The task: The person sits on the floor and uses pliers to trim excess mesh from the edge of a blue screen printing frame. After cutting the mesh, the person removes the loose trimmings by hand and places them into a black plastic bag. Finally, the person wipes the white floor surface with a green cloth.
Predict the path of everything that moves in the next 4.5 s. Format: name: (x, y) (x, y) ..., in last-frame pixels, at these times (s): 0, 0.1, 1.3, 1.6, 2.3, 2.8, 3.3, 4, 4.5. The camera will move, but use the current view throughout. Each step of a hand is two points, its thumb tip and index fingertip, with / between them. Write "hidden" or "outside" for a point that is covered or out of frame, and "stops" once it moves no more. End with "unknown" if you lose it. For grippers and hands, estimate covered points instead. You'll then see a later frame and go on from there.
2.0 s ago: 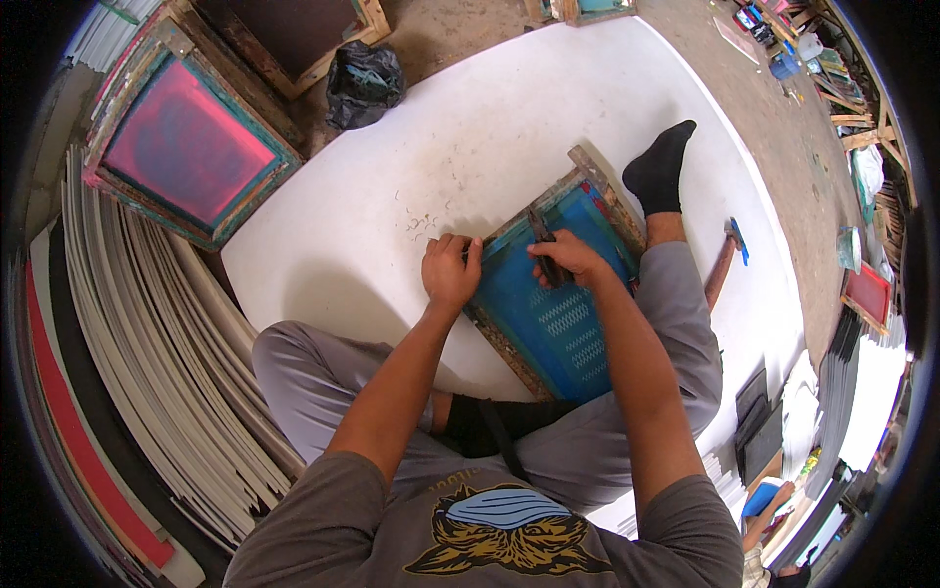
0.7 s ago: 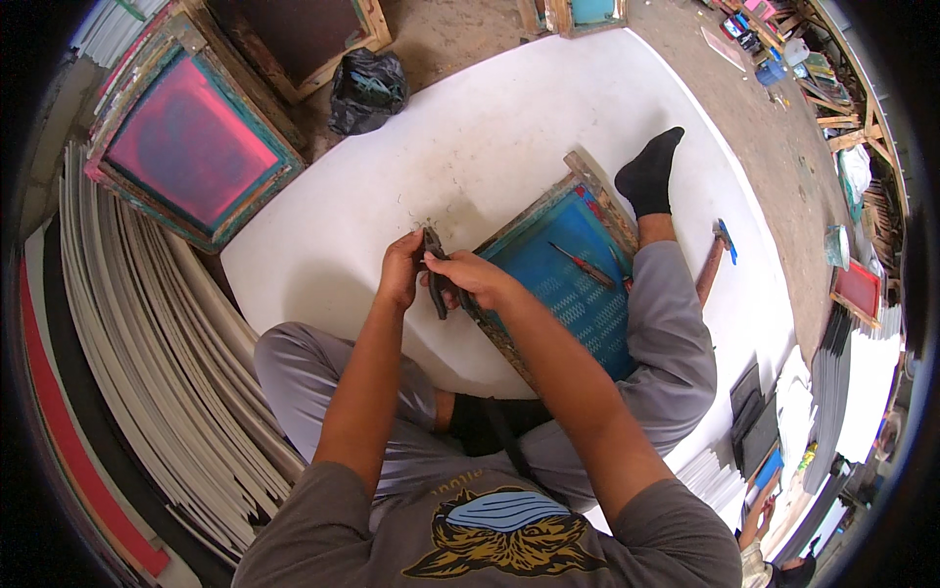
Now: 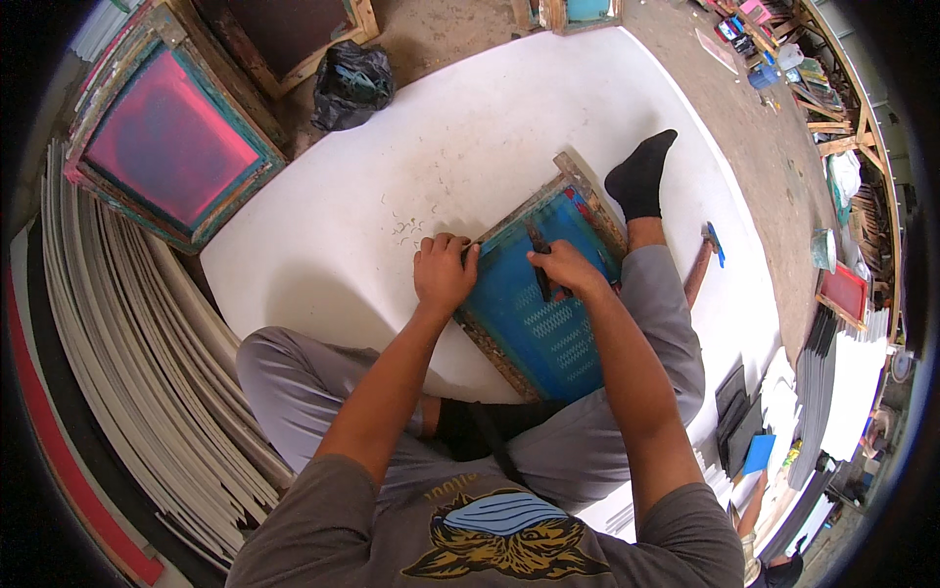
dark metal pliers: (540, 257) (541, 256) (537, 257) (535, 253) (534, 254) (529, 252) (473, 258) (522, 235) (557, 220)
left hand: (473, 247)/(464, 243) (474, 247)/(463, 244) (475, 248)/(462, 248) (474, 247)/(462, 247) (475, 247)/(461, 247) (473, 245)/(461, 246) (445, 228)/(456, 235) (415, 228)/(407, 226) (467, 261)/(461, 255)
right hand: (527, 253)/(542, 272) (530, 254)/(548, 273) (525, 247)/(527, 268) (521, 243)/(527, 264) (520, 253)/(521, 263) (519, 263)/(522, 262) (473, 270)/(480, 267) (524, 250)/(529, 239) (562, 230)/(571, 215)

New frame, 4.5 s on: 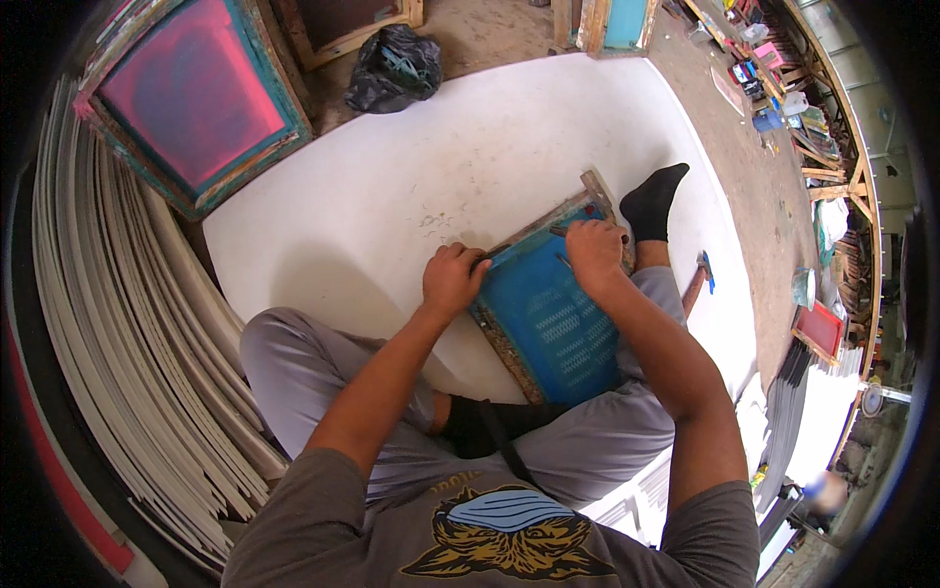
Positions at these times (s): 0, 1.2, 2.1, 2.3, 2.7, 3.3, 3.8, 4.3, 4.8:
dark metal pliers: (576, 234) (575, 239) (462, 257) (452, 259) (521, 270) (545, 264) (547, 264) (548, 258) (546, 253)
left hand: (488, 263)/(480, 256) (489, 256)/(480, 254) (445, 225)/(443, 232) (428, 210)/(424, 212) (479, 238)/(470, 236) (487, 240)/(473, 243) stops
right hand: (579, 244)/(589, 231) (577, 246)/(584, 243) (455, 274)/(475, 276) (444, 268)/(459, 280) (523, 247)/(506, 267) (546, 242)/(530, 262) (542, 242)/(531, 261) (537, 253)/(539, 266) (540, 258)/(548, 263)

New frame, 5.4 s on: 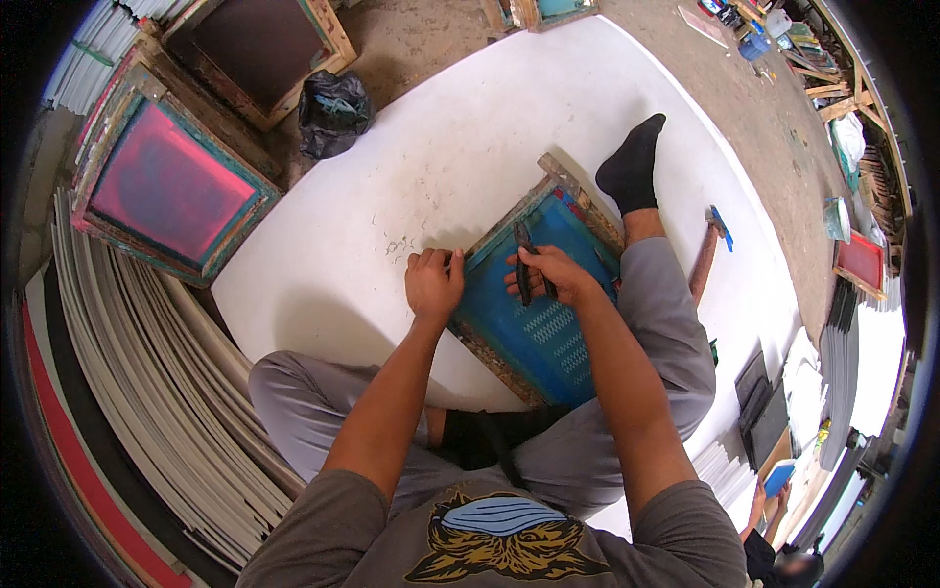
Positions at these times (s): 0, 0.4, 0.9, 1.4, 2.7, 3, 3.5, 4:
dark metal pliers: (527, 262) (526, 254) (531, 249) (547, 250) (545, 250) (551, 245) (518, 240) (465, 285)
right hand: (519, 247)/(511, 263) (519, 237)/(506, 257) (523, 233)/(513, 252) (534, 245)/(550, 258) (532, 239)/(540, 256) (530, 235)/(547, 252) (514, 258)/(517, 261) (455, 295)/(460, 300)

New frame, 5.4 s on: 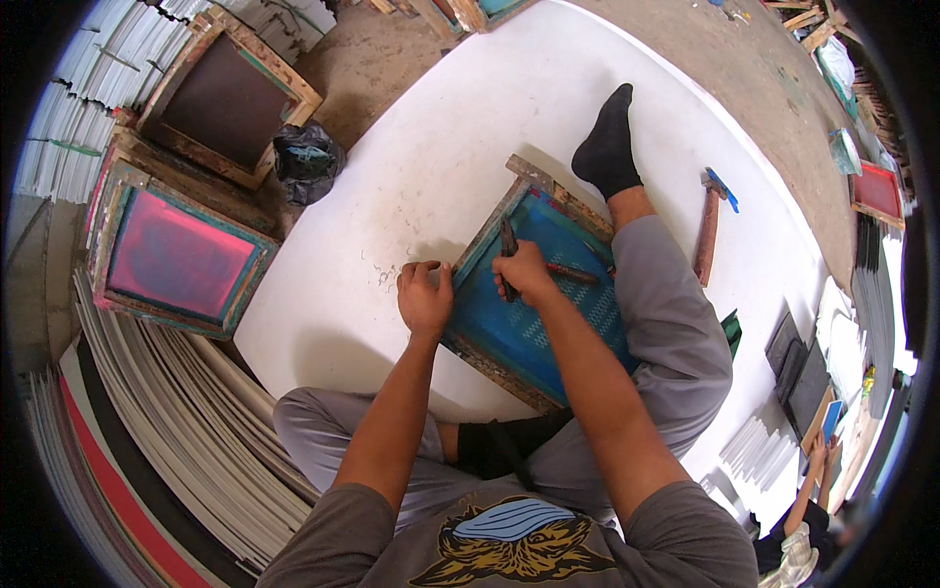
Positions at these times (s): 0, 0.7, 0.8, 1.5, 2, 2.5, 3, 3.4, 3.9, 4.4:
dark metal pliers: (510, 254) (438, 296) (440, 301) (502, 251) (512, 247) (487, 263) (460, 303) (516, 280) (531, 258) (536, 255)
left hand: (446, 266)/(436, 265) (409, 259)/(420, 265) (403, 261)/(410, 266) (438, 270)/(429, 268) (441, 272)/(435, 270) (436, 264)/(435, 268) (407, 263)/(407, 269) (450, 262)/(441, 259) (472, 268)/(465, 267) (473, 269)/(466, 267)
right hand: (495, 264)/(502, 263) (430, 306)/(441, 313) (428, 296)/(436, 310) (505, 227)/(487, 244) (495, 259)/(501, 256) (482, 279)/(490, 270) (449, 306)/(455, 312) (501, 267)/(506, 282) (515, 245)/(524, 265) (516, 254)/(527, 264)

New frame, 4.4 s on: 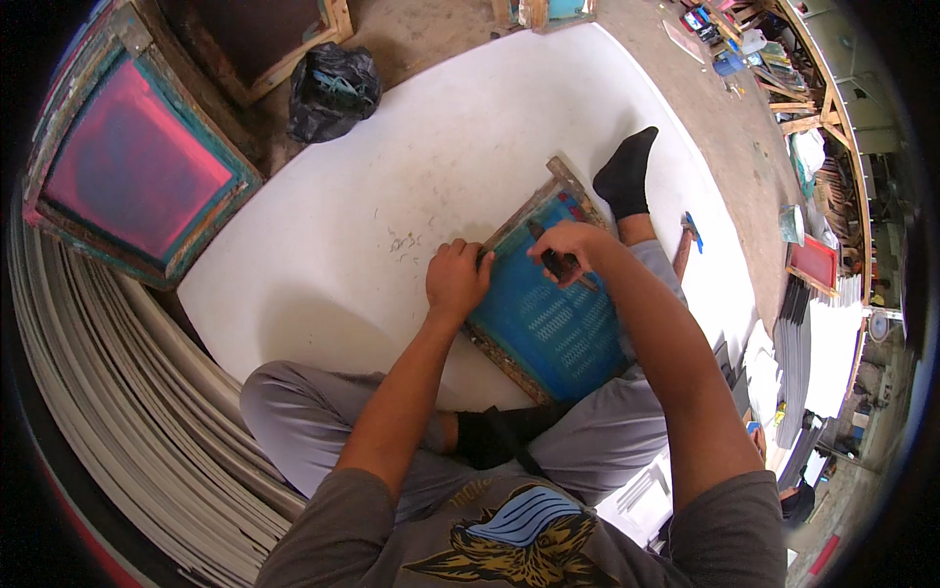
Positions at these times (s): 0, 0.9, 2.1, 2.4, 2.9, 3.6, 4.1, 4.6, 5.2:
dark metal pliers: (551, 253) (523, 251) (528, 250) (527, 250) (526, 249) (523, 252) (523, 250) (524, 247) (472, 267)
left hand: (489, 255)/(479, 251) (486, 253)/(476, 250) (478, 255)/(469, 251) (479, 255)/(468, 251) (479, 255)/(468, 250) (478, 255)/(467, 250) (478, 254)/(466, 251) (478, 253)/(467, 250) (451, 237)/(458, 244)
right hand: (533, 249)/(539, 260) (509, 264)/(522, 260) (527, 235)/(508, 258) (528, 233)/(505, 258) (517, 241)/(509, 262) (520, 236)/(497, 260) (509, 251)/(509, 259) (509, 254)/(514, 254) (463, 275)/(465, 279)

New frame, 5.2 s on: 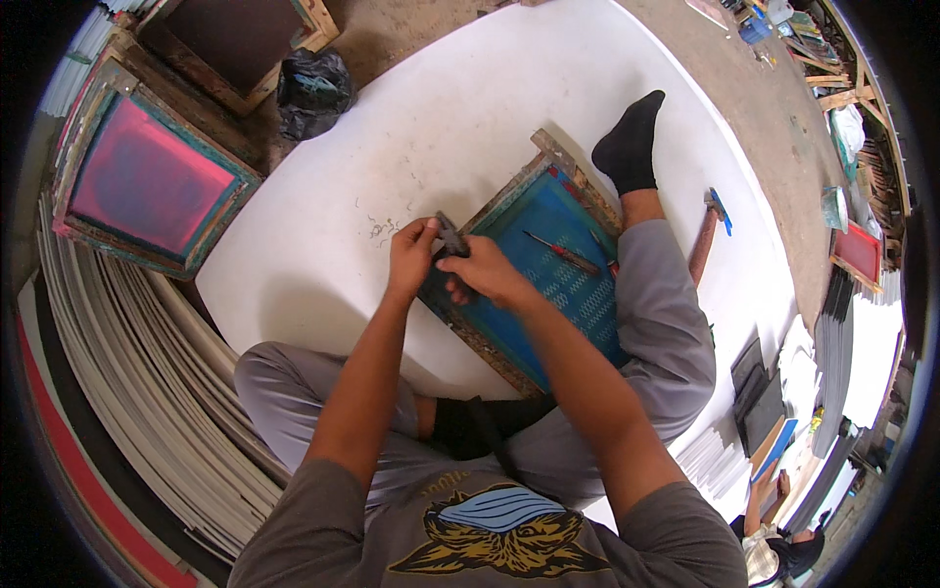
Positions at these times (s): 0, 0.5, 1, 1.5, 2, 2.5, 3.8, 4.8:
dark metal pliers: (455, 250) (391, 268) (470, 239) (538, 222) (539, 218) (518, 232) (512, 219) (504, 225)
left hand: (434, 221)/(444, 227) (377, 239)/(388, 244) (390, 226)/(382, 236) (512, 188)/(511, 180) (516, 191)/(513, 181) (511, 174)/(499, 172) (467, 220)/(457, 222) (409, 222)/(396, 220)
right hand: (444, 258)/(449, 263) (376, 254)/(378, 282) (470, 214)/(446, 235) (546, 203)/(522, 212) (541, 203)/(523, 213) (522, 208)/(503, 223) (498, 225)/(503, 225) (507, 204)/(482, 217)

